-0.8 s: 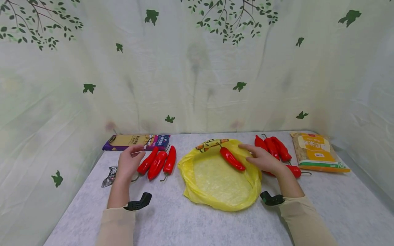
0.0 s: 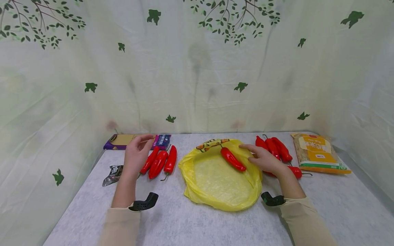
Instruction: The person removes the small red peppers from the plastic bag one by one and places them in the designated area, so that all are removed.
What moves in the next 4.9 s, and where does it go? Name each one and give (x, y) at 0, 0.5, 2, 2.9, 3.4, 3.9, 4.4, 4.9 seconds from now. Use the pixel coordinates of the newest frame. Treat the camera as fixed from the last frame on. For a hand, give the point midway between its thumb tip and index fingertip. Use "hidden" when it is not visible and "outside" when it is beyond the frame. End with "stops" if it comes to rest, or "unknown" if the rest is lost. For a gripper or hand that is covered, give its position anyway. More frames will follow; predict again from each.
small red pepper: (233, 159) (233, 159) (233, 159) (234, 162) (233, 169) (232, 172) (230, 171) (227, 170)
left hand: (147, 137) (167, 138) (222, 159) (226, 161) (226, 167) (224, 171) (222, 172) (219, 172)

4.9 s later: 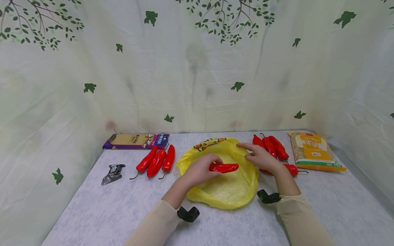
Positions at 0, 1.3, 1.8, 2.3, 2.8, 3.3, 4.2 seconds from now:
small red pepper: (224, 168) (183, 170) (172, 173) (165, 179) (159, 182) (160, 185) (159, 186)
left hand: (216, 170) (178, 173) (167, 175) (160, 180) (154, 183) (154, 187) (154, 182)

